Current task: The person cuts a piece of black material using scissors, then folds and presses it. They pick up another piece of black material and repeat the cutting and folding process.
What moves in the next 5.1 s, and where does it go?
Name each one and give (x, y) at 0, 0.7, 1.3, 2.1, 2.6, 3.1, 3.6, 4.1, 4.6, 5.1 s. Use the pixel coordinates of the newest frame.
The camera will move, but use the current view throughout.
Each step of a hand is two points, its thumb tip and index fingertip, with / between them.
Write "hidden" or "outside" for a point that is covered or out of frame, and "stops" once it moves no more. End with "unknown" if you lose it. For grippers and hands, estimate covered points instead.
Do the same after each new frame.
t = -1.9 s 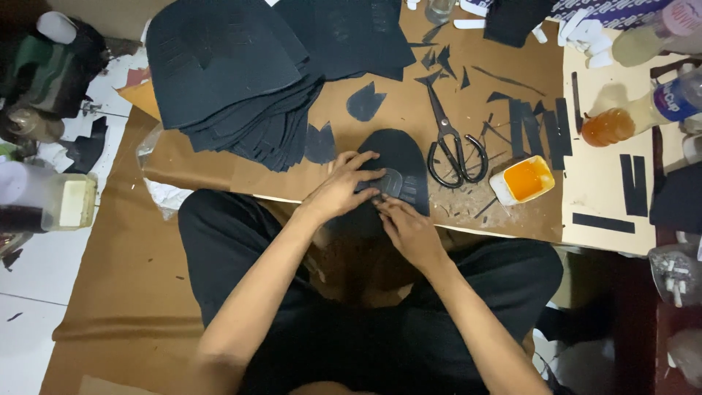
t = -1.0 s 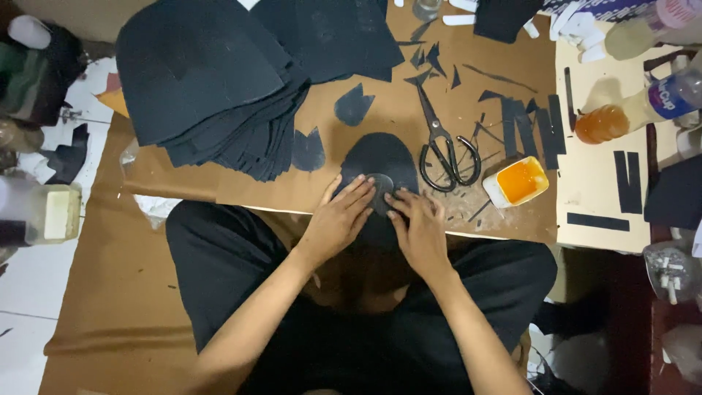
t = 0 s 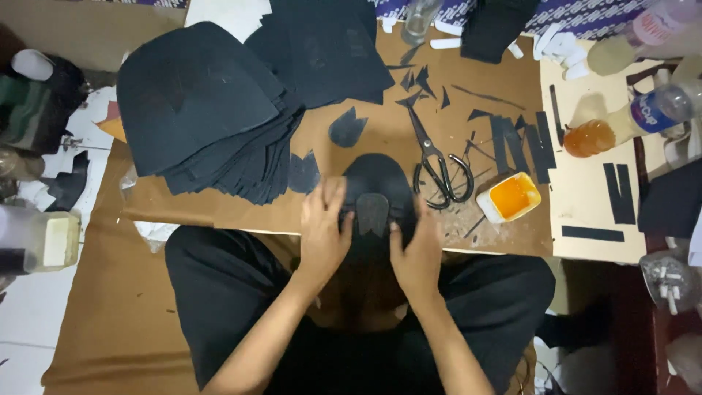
black rounded panel with glued emblem patch: (373, 213) (368, 213) (365, 246) (361, 251) (359, 256) (359, 260) (363, 263) (364, 269) (365, 269) (365, 252)
left hand: (355, 213)/(349, 178) (347, 235)/(343, 195) (351, 263)/(347, 263) (346, 284)/(346, 237) (346, 292)/(343, 229) (346, 302)/(341, 234) (346, 276)/(346, 269) (353, 283)/(352, 270) (358, 289)/(354, 270) (350, 274)/(348, 239)
right hand: (392, 225)/(416, 195) (382, 245)/(412, 206) (378, 275)/(384, 262) (376, 284)/(379, 253) (374, 290)/(376, 258) (374, 303)/(375, 271) (377, 298)/(380, 264) (376, 279)/(386, 254) (374, 279)/(387, 258) (384, 277)/(397, 233)

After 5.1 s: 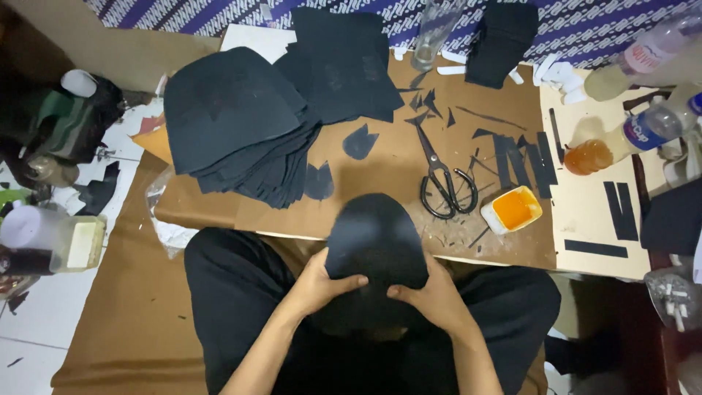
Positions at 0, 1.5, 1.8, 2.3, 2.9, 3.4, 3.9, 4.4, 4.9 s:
black rounded panel with glued emblem patch: (374, 267) (365, 224) (371, 227) (348, 258) (352, 258) (352, 256) (352, 256) (352, 250) (241, 113)
left hand: (360, 285)/(359, 254) (336, 226)/(337, 221) (290, 212)/(326, 194) (301, 245)/(320, 231) (311, 256)/(323, 242) (311, 258)/(324, 244) (309, 258)/(321, 239) (325, 282)/(329, 244) (218, 161)/(184, 120)
right hand: (392, 291)/(404, 251) (381, 267)/(388, 244) (385, 274)/(393, 259) (422, 270)/(402, 250) (394, 261)/(386, 249) (400, 257)/(390, 251) (398, 255)/(389, 248) (384, 280)/(383, 259) (390, 272)/(389, 243)

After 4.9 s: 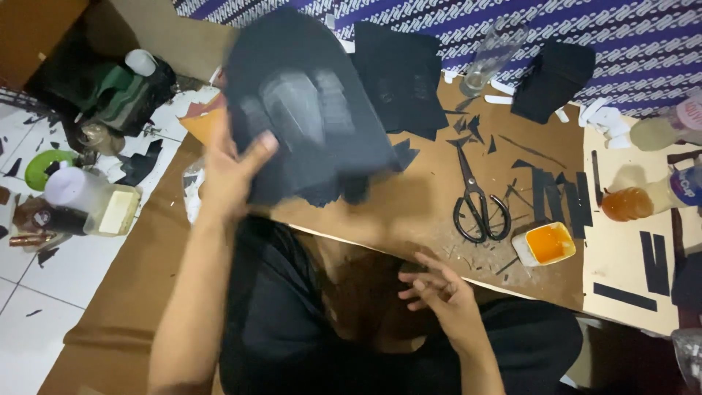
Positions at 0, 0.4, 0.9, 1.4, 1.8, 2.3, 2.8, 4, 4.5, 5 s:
black rounded panel with glued emblem patch: (298, 110) (286, 100) (287, 109) stops
black rounded panel with glue marks: (401, 83) (401, 83) (401, 83) (401, 83) (401, 83) (403, 82) (406, 79) (410, 81) (444, 12) (443, 188)
left hand: (273, 151)/(247, 109) (255, 112)/(223, 82) (213, 141)/(202, 111) (396, 191)/(397, 180) (397, 161)/(401, 137) (398, 122)/(404, 107) (394, 116)/(394, 114) (404, 112)/(407, 111) outside (421, 140)/(426, 131)
right hand: (417, 285)/(417, 255) (419, 291)/(415, 269) (424, 301)/(423, 283) (439, 296)/(435, 287) (438, 288)/(436, 281) (442, 290)/(439, 282) (442, 292)/(439, 283) (416, 153)/(416, 146) (416, 147)/(419, 149) (508, 180)/(461, 170)

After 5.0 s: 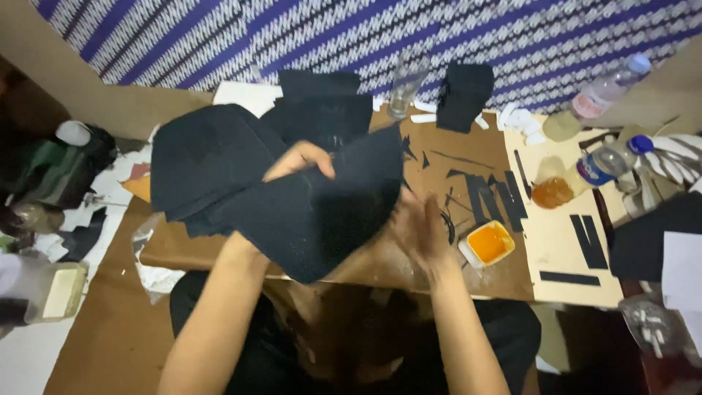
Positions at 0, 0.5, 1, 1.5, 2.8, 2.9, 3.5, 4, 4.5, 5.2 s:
black rounded panel with glue marks: (320, 206) (368, 280) (358, 282) (369, 269) (363, 255) stops
left hand: (321, 164)/(328, 155) (311, 238)/(339, 237) (333, 262)/(335, 254) (336, 262)/(335, 251) (336, 243)/(323, 226) (336, 241)/(324, 219) (344, 245)/(344, 229) stops
right hand: (424, 186)/(391, 183) (398, 273)/(409, 259) (405, 275)/(399, 270) (426, 263)/(430, 249) (483, 262)/(486, 262) (482, 264)/(484, 265) (405, 270)/(403, 262) (379, 254)/(363, 238) (379, 260)/(362, 244) (378, 276)/(360, 266)

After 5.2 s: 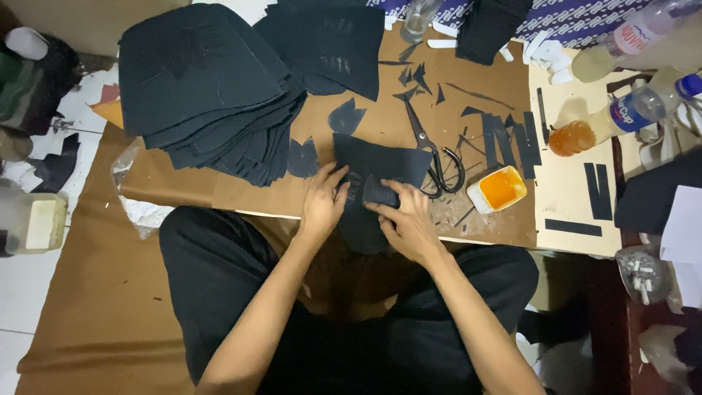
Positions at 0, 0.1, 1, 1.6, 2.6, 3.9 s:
right hand: (384, 216)/(365, 206) (383, 209)/(366, 197) (397, 215)/(381, 205) (395, 219)/(379, 206) (498, 187)/(503, 191) (392, 196)/(378, 175)

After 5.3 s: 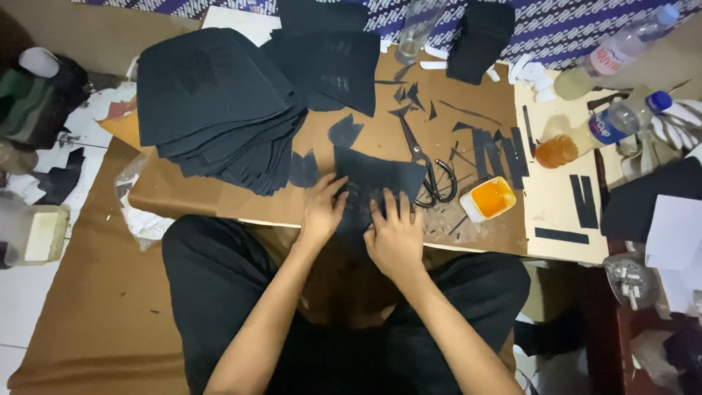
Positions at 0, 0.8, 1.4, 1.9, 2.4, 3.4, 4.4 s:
black rounded panel with glue marks: (370, 203) (372, 205) (372, 203) (371, 203) (370, 204) (370, 202) (367, 229)
left hand: (346, 192)/(347, 178) (347, 193)/(349, 179) (347, 193)/(348, 178) (347, 193)/(348, 178) (346, 192)/(347, 178) (347, 193)/(348, 179) (338, 204)/(344, 192)
right hand: (375, 225)/(373, 201) (381, 239)/(374, 216) (382, 239)/(375, 220) (391, 219)/(380, 202) (383, 216)/(368, 201) (385, 216)/(379, 204) (442, 214)/(470, 186)

